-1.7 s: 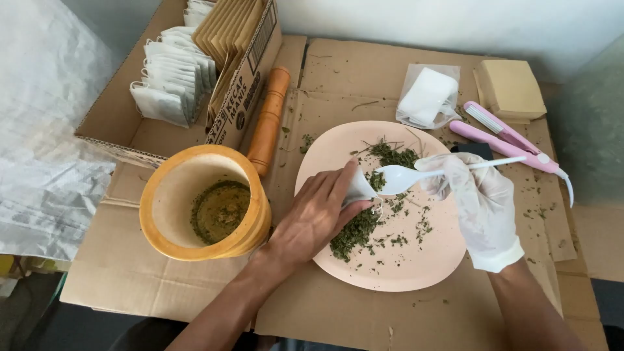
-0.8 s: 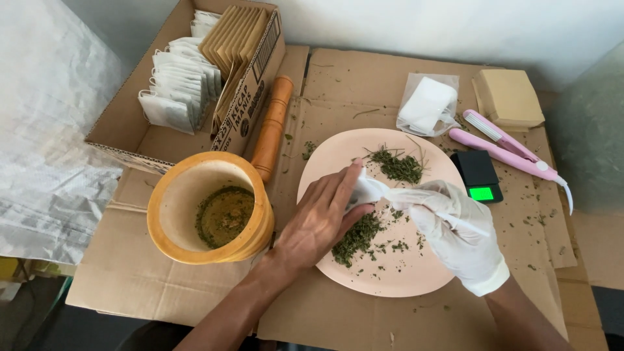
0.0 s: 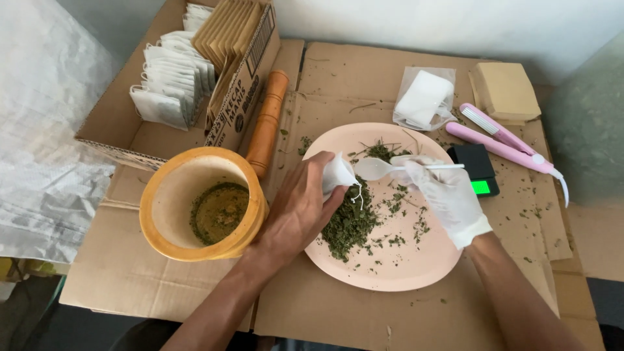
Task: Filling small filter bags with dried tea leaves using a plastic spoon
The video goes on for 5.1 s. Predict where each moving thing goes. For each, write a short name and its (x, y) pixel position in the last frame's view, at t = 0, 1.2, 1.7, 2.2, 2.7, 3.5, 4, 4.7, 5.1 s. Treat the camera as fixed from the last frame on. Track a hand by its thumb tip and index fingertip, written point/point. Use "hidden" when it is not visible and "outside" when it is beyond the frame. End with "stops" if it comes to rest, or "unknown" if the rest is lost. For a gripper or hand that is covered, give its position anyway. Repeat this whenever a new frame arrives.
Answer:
white plastic spoon: (398, 169) (417, 176) (415, 207) (434, 171) (399, 183) (425, 167) (420, 175) (411, 206) (426, 182)
white filter bag with string: (337, 174) (371, 193) (371, 192) (354, 176) (343, 171) (351, 178) (364, 193) (367, 189) (353, 181)
left hand: (349, 192)/(338, 159) (371, 217)/(371, 176) (370, 210)/(368, 168) (358, 192)/(349, 151) (351, 190)/(341, 147) (354, 199)/(348, 155) (364, 215)/(367, 176) (364, 210)/(360, 169) (358, 202)/(349, 159)
right hand: (406, 165)/(395, 162) (436, 159)/(416, 167) (417, 184)/(396, 187) (469, 167)/(442, 163) (407, 167)/(389, 176) (442, 150)/(424, 158) (441, 161)/(414, 170) (417, 208)/(406, 194) (439, 180)/(421, 184)

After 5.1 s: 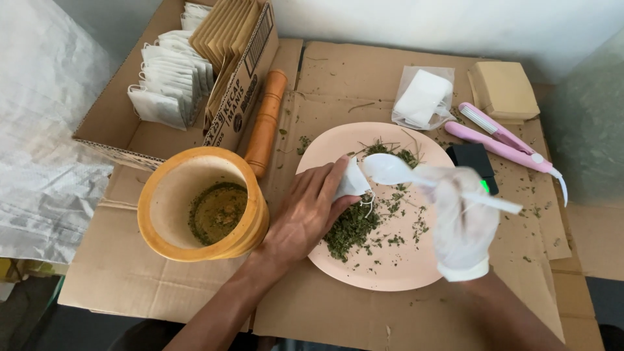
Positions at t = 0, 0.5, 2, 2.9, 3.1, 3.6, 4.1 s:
white plastic spoon: (425, 181) (421, 186) (402, 186) (406, 189) (402, 190) (412, 169) (399, 187)
white filter bag with string: (352, 180) (349, 178) (347, 180) (361, 193) (352, 180) (343, 175) (345, 176)
left hand: (357, 201)/(348, 159) (356, 199)/(344, 154) (353, 200)/(342, 156) (364, 213)/(360, 168) (358, 201)/(347, 157) (352, 193)/(335, 152) (354, 195)/(339, 154)
right hand: (438, 180)/(420, 184) (424, 164)/(418, 179) (409, 169)/(395, 179) (413, 182)/(397, 181) (414, 193)/(402, 183) (427, 162)/(412, 161) (413, 174)/(392, 179)

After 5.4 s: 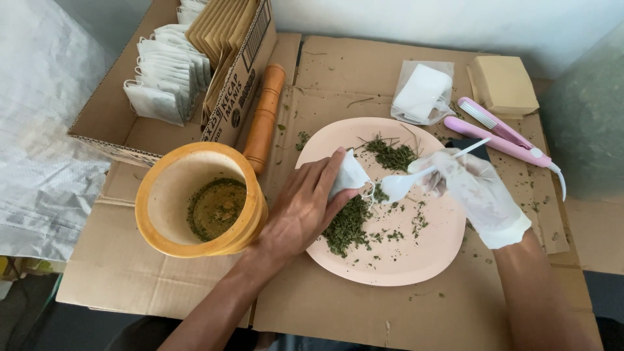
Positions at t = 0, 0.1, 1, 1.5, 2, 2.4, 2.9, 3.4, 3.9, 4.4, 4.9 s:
white plastic spoon: (423, 174) (434, 163) (415, 185) (419, 195) (417, 220) stops
white filter bag with string: (350, 175) (356, 180) (350, 170) (339, 167) (353, 179) (358, 187) (360, 178) (360, 187) (372, 190) (367, 184) (371, 185)
left hand: (355, 196)/(343, 150) (358, 203)/(348, 156) (354, 191)/(339, 150) (347, 180)/(331, 146) (345, 176)/(344, 155) (351, 184)/(348, 167) (348, 175)/(354, 170) (359, 193)/(365, 193) (360, 189)/(368, 192) (355, 190)/(358, 183) (355, 189)/(358, 184)
right hand: (438, 160)/(415, 168) (458, 152)/(435, 163) (400, 189)/(396, 178) (418, 181)/(411, 179) (487, 203)/(480, 213) (379, 182)/(375, 164) (378, 169)/(376, 150) (379, 185)/(381, 176) (395, 180)/(388, 159) (354, 202)/(354, 179) (354, 208)/(354, 180)

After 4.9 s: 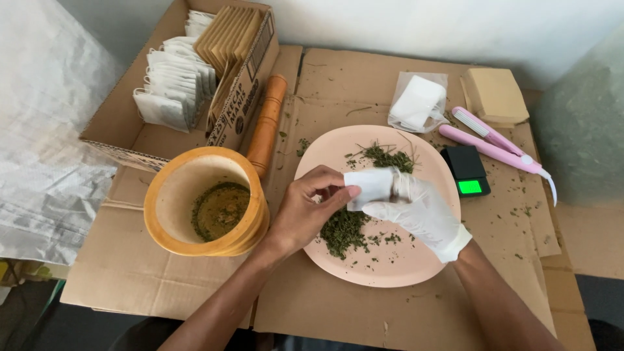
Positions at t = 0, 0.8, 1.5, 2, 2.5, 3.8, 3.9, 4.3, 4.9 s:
white filter bag with string: (369, 188) (370, 185) (373, 191) (370, 202) (366, 195) (349, 185) (351, 185) (357, 192) (373, 187)
left hand: (353, 192)/(356, 187) (354, 192)/(356, 191) (355, 194)/(356, 194) (357, 198)/(354, 201) (358, 202)/(350, 183) (344, 186)/(342, 171) (345, 186)/(343, 171) (348, 195)/(352, 177) (365, 214)/(365, 191)
right hand: (352, 210)/(352, 184) (360, 197)/(356, 181) (346, 218)/(347, 192) (366, 194)/(372, 185) (362, 203)/(363, 183) (488, 184)/(486, 170) (489, 184)/(485, 170) (401, 196)/(399, 156) (367, 206)/(369, 184)

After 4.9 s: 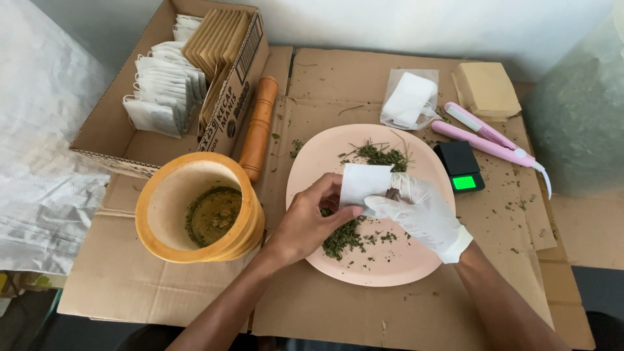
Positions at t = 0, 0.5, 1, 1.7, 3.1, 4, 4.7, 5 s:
white filter bag with string: (365, 186) (360, 186) (363, 180) (361, 186) (473, 142) (474, 143) (253, 88) (124, 89)
left hand: (359, 214)/(358, 191) (351, 206)/(347, 172) (350, 200)/(344, 190) (354, 200)/(349, 192) (436, 150)/(433, 142) (471, 108)/(464, 104) (260, 85)/(247, 97) (136, 102)/(108, 42)
right hand: (361, 205)/(362, 183) (350, 209)/(350, 178) (356, 206)/(354, 186) (349, 208)/(357, 174) (486, 138)/(503, 140) (470, 144)/(488, 150) (289, 109)/(301, 104) (162, 94)/(165, 83)

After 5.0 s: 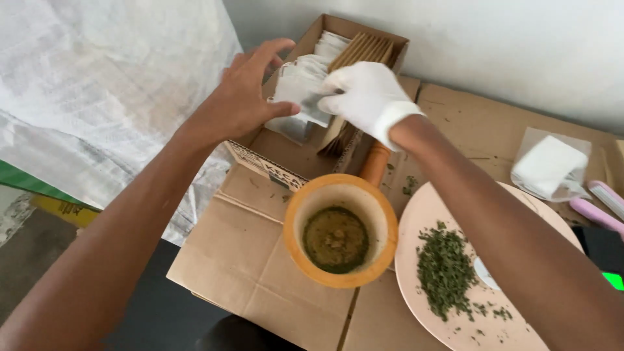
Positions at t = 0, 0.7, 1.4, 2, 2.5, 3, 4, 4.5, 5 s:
white filter bag with string: (304, 98) (283, 112) (284, 116) (298, 123) (312, 129) stops
white filter bag with string: hidden hidden hidden hidden hidden hidden (583, 173) (578, 202) (506, 246)
left hand: (298, 109)/(294, 49) (269, 123)/(306, 66) (271, 130)/(298, 62) (321, 126)/(327, 103) (501, 194)/(505, 181) (552, 172)/(550, 167) (562, 182)/(559, 171) (592, 211)/(599, 204) (519, 263)/(510, 231)
right hand: (321, 105)/(321, 93) (293, 131)/(302, 127) (276, 143)/(298, 108) (353, 107)/(364, 80) (582, 200)/(580, 187) (554, 200)/(555, 187) outside (590, 200)/(589, 192) (506, 267)/(502, 245)

